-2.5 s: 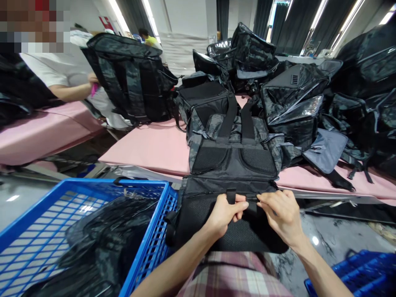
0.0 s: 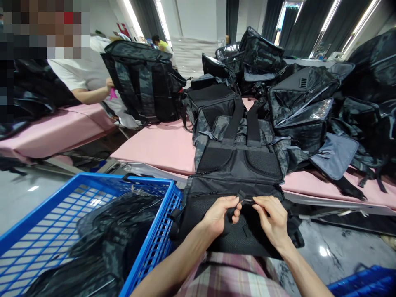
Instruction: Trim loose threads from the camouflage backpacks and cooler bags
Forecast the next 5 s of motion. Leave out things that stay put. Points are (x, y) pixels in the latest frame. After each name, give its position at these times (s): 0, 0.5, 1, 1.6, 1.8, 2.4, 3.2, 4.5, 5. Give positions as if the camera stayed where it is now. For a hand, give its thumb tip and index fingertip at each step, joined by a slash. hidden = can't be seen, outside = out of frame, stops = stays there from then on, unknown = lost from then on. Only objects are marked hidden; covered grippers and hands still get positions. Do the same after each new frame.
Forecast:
small black thread snips: (249, 200) (250, 203) (250, 201) (258, 201) (250, 208) (246, 202) (254, 201) (232, 164) (237, 163)
left hand: (242, 199)/(239, 203) (247, 206)/(245, 209) (243, 201)/(245, 206) (240, 206)/(244, 210) (242, 207)/(244, 216) (238, 203)/(238, 204) (215, 191)/(214, 193) (223, 159)/(224, 162) (225, 159)/(226, 165)
right hand: (256, 206)/(252, 202) (257, 205)/(253, 202) (256, 204)/(253, 196) (251, 203)/(249, 197) (243, 205)/(241, 204) (250, 205)/(247, 202) (253, 203)/(255, 199) (235, 166)/(235, 165) (240, 163)/(241, 164)

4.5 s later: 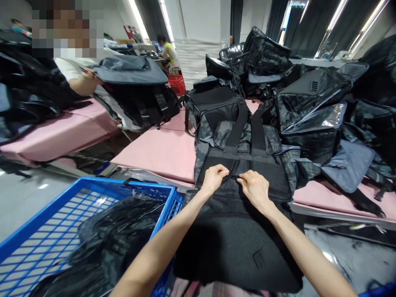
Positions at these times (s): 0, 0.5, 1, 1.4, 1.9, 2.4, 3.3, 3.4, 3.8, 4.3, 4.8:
camouflage cooler backpack: (243, 194) (242, 193) (242, 192) (242, 193) (241, 188) (239, 187) (242, 190) (241, 189) (240, 184) (239, 180) (239, 179)
small black thread snips: (236, 177) (242, 176) (249, 176) (249, 175) (260, 166) (251, 162) (265, 170) (266, 172) (267, 168) (289, 165) (301, 165)
left hand: (227, 172)/(228, 175) (229, 172)/(230, 178) (232, 174)/(232, 176) (227, 169)/(229, 173) (247, 163)/(247, 161) (243, 159)/(245, 162) (235, 178)/(236, 181) (239, 186)/(238, 192) (234, 159)/(235, 159) (253, 154)/(255, 154) (249, 155)/(249, 157)
right hand: (239, 179)/(240, 178) (245, 176)/(246, 177) (253, 178)/(252, 176) (253, 177)/(252, 175) (263, 167)/(263, 165) (255, 163)/(256, 165) (269, 171)/(268, 169) (271, 171)/(270, 169) (271, 167)/(270, 165) (291, 165)/(291, 163) (305, 169)/(304, 167)

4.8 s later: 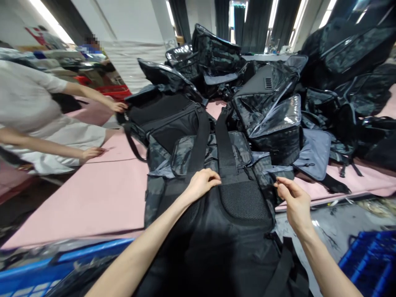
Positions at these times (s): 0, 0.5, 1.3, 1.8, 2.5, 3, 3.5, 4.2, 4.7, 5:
camouflage cooler backpack: (209, 214) (209, 215) (223, 214) (234, 223) (228, 222) (234, 225) (228, 219) (231, 218) (234, 230) (239, 244)
small black thread snips: (274, 180) (286, 183) (298, 198) (285, 212) (282, 209) (282, 210) (281, 207) (280, 204) (289, 204) (285, 244)
left hand: (216, 177)/(217, 179) (266, 190)/(262, 191) (274, 198)/(273, 204) (284, 190)/(281, 196) (291, 191)/(289, 196) (298, 183)/(295, 190) (285, 183)/(288, 174) (286, 177)/(285, 172) (282, 177)/(282, 167) (261, 220)/(262, 211)
right hand: (279, 185)/(277, 180) (286, 188)/(285, 181) (298, 201)/(294, 193) (288, 216)/(285, 208) (286, 211)/(282, 208) (285, 210)/(280, 210) (284, 208)/(280, 205) (280, 204)/(276, 203) (291, 207)/(284, 208) (285, 243)/(283, 238)

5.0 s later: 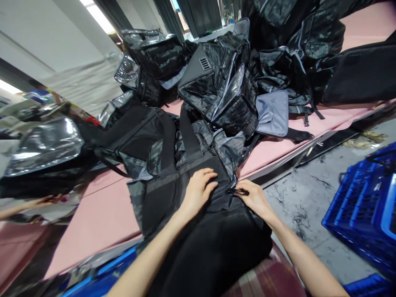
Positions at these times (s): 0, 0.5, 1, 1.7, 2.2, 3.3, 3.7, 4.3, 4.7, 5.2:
camouflage cooler backpack: (198, 202) (206, 199) (207, 199) (208, 199) (208, 199) (207, 199) (204, 207) (205, 204) (185, 211) (100, 185)
small black thread snips: (239, 191) (257, 167) (251, 181) (245, 178) (253, 177) (241, 181) (237, 184) (268, 197) (260, 185) (161, 176)
left hand: (214, 181)/(217, 175) (219, 190)/(221, 183) (242, 179)/(239, 177) (241, 177)/(240, 177) (241, 177)/(240, 177) (209, 201)/(212, 202) (197, 220)/(199, 213) (151, 251)/(149, 242) (144, 262)/(149, 250) (116, 227)/(127, 211)
right hand: (238, 190)/(238, 188) (251, 169)/(251, 172) (254, 185)/(252, 182) (249, 182)/(246, 178) (259, 179)/(256, 177) (248, 182)/(245, 180) (239, 185)/(237, 183) (262, 202)/(264, 197) (251, 190)/(255, 188) (150, 171)/(155, 170)

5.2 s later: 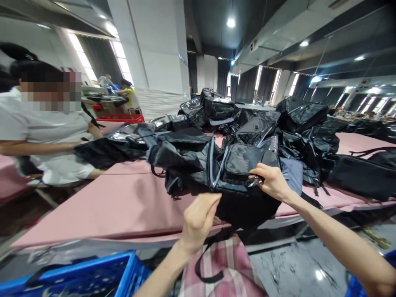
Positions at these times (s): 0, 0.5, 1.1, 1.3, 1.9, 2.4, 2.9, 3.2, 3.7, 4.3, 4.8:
camouflage cooler backpack: (213, 172) (212, 167) (214, 168) (213, 167) (211, 169) (211, 169) (210, 168) (209, 169) stops
small black thread snips: (254, 181) (280, 237) (281, 190) (269, 187) (268, 185) (266, 183) (263, 183) (252, 183) (249, 182) (244, 182) (244, 191)
left hand: (218, 201)/(223, 194) (240, 163)/(237, 167) (242, 163)/(239, 170) (242, 163)/(239, 170) (241, 164)/(239, 170) (240, 163)/(239, 169) (240, 164)/(239, 169) (241, 164)/(237, 171) (239, 165)/(237, 171) stops
right hand: (252, 176)/(247, 176) (281, 215)/(273, 216) (275, 194)/(277, 183) (277, 191)/(276, 187) (275, 188)/(273, 185) (273, 188)/(272, 185) (268, 186)/(267, 185) (257, 184)/(256, 183) (254, 184)/(253, 183) (249, 184)/(248, 182) (245, 187)/(243, 186)

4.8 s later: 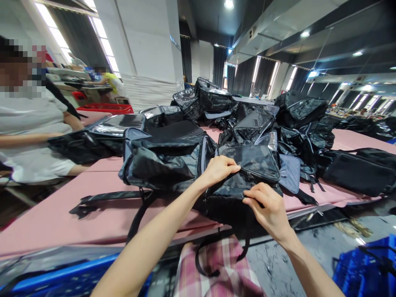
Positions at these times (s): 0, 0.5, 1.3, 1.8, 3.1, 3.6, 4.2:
camouflage cooler backpack: (203, 172) (195, 184) (202, 249) (198, 274) (193, 285) outside outside
small black thread snips: (247, 196) (273, 184) (222, 205) (237, 276) (244, 225) outside (241, 237)
left hand: (239, 167)/(237, 173) (203, 171)/(204, 173) outside/(134, 281) (168, 296)/(164, 271) outside outside outside
right hand: (249, 193)/(246, 190) (274, 190)/(271, 186) (209, 212)/(211, 205) (227, 282)/(224, 280) (237, 234)/(238, 222) outside (229, 239)/(238, 244)

